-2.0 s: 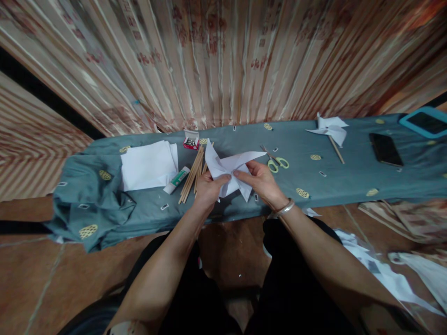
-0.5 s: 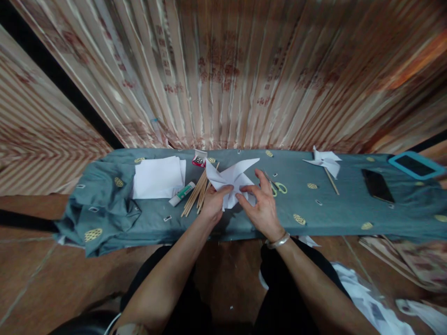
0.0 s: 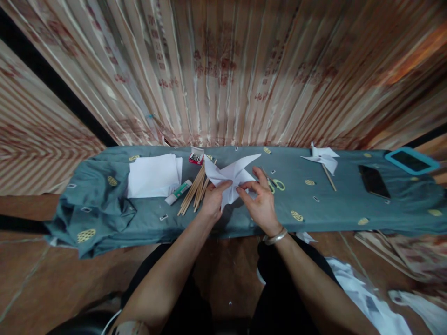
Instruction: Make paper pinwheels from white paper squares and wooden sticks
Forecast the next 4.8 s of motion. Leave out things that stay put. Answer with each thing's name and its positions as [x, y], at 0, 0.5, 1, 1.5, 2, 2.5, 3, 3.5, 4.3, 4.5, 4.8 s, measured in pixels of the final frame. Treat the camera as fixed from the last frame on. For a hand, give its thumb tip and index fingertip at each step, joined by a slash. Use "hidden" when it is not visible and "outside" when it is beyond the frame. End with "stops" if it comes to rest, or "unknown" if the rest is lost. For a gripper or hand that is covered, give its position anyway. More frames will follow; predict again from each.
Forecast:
white paper pinwheel head: [233, 181] [233, 183] [233, 183] [220, 174] [156, 159] [138, 156] [138, 156] [143, 155] [169, 159] [191, 163] [201, 164]
left hand: [236, 182]/[232, 177] [236, 182]/[232, 177] [238, 183]/[232, 177] [223, 176]/[217, 172] [165, 159]/[160, 155] [147, 155]/[141, 153] [146, 155]/[142, 153] [150, 154]/[146, 153] [176, 160]/[172, 159] [197, 164]/[193, 163] [207, 165]/[202, 165]
right hand: [239, 188]/[239, 190] [239, 186]/[239, 188] [239, 186]/[239, 189] [246, 189]/[243, 189] [241, 193]/[238, 191] [201, 158]/[197, 160] [197, 159]/[198, 160] [197, 160]/[196, 161] [236, 197]/[235, 200] [236, 197]/[235, 198] [237, 195]/[233, 191]

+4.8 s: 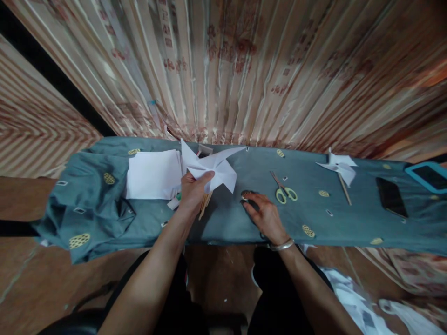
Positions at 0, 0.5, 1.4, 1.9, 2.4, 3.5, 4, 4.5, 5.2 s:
white paper pinwheel head: [211, 170] [221, 173] [245, 185] [257, 187] [265, 191] [268, 193] [269, 195] [267, 194] [261, 194]
small metal thumbtack: [243, 198] [239, 204] [255, 201] [262, 199] [268, 198] [270, 198] [271, 200] [268, 199] [263, 198]
left hand: [218, 172]/[211, 170] [225, 177]/[221, 174] [248, 189]/[244, 185] [257, 191]/[255, 189] [267, 195]/[264, 195] [266, 196]/[261, 202] [266, 198]/[262, 203] [263, 199]/[263, 201] [260, 198]/[258, 197]
right hand: [246, 204]/[242, 198] [242, 205]/[236, 207] [260, 204]/[256, 205] [264, 200]/[262, 201] [270, 201]/[269, 200] [272, 202]/[272, 201] [272, 204]/[272, 202] [269, 201]/[269, 199] [264, 199]/[263, 194]

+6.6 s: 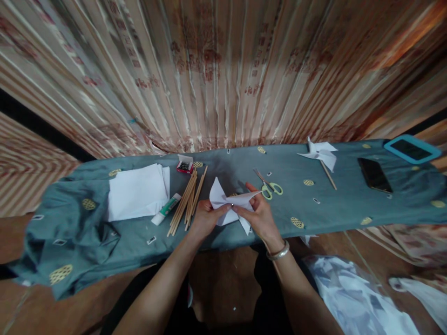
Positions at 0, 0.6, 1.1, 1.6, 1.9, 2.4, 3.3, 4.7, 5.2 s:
right hand: [233, 207]/[244, 184] [232, 205]/[242, 187] [230, 208]/[241, 186] [231, 209]/[241, 188] [231, 208]/[241, 189] [231, 207]/[240, 189] [232, 207]/[240, 191] [231, 207]/[238, 192] [231, 208]/[236, 198]

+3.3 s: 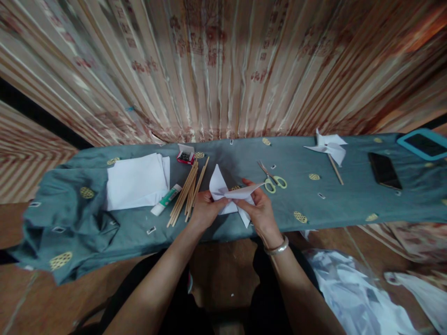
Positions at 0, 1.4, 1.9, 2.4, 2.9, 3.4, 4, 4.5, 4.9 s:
left hand: [231, 199]/[229, 197] [232, 199]/[228, 198] [232, 200]/[228, 200] [233, 201]/[228, 201] [231, 199]/[228, 199] [232, 202]/[228, 199] [231, 202]/[228, 197] [230, 209]/[227, 202] [226, 197]/[225, 189]
right hand: [234, 199]/[242, 182] [233, 199]/[240, 184] [232, 200]/[238, 190] [232, 201]/[237, 191] [232, 199]/[238, 190] [232, 200]/[238, 188] [231, 201]/[236, 191] [229, 208]/[231, 197] [237, 204]/[238, 192]

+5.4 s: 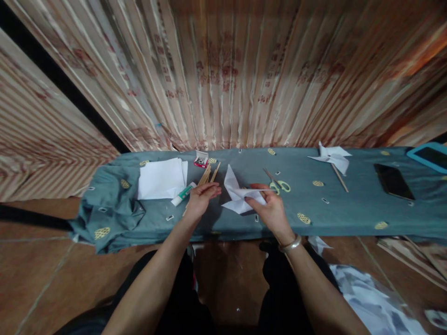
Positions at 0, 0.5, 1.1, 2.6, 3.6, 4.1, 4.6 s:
white paper pinwheel head: [242, 196] [239, 214] [235, 228] [251, 233] [263, 233] [268, 228] [268, 229]
wooden stick: hidden hidden hidden [234, 218] [248, 228] [251, 226] [251, 228]
left hand: [219, 186]/[218, 185] [190, 179]/[193, 177] [182, 183]/[186, 182] [247, 206]/[246, 203] [261, 226]/[256, 220] [265, 224]/[259, 223] [264, 226]/[256, 227]
right hand: [245, 198]/[249, 187] [249, 217]/[246, 199] [247, 232]/[242, 212] [264, 232]/[260, 210] [277, 231]/[278, 210] [279, 228]/[287, 203] [282, 229]/[285, 207]

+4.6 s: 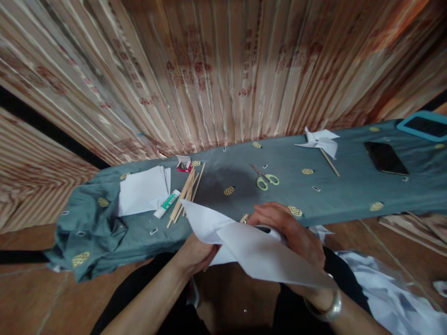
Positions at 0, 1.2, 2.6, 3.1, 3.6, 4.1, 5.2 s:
white paper pinwheel head: [239, 240] [235, 249] [238, 242] [234, 244] [230, 247] [227, 248] [225, 247]
wooden stick: [228, 237] [213, 234] [220, 235] [217, 233] [214, 235] stops
left hand: [240, 234]/[235, 234] [227, 217]/[231, 219] [233, 230]/[237, 228] [231, 230]/[235, 229] [226, 230]/[231, 233] [225, 231]/[230, 236] [224, 232]/[229, 237]
right hand: [257, 237]/[254, 212] [247, 242]/[240, 217] [252, 236]/[249, 214] [252, 236]/[248, 217] [249, 240]/[241, 220] [248, 241]/[239, 222] [247, 241]/[235, 221]

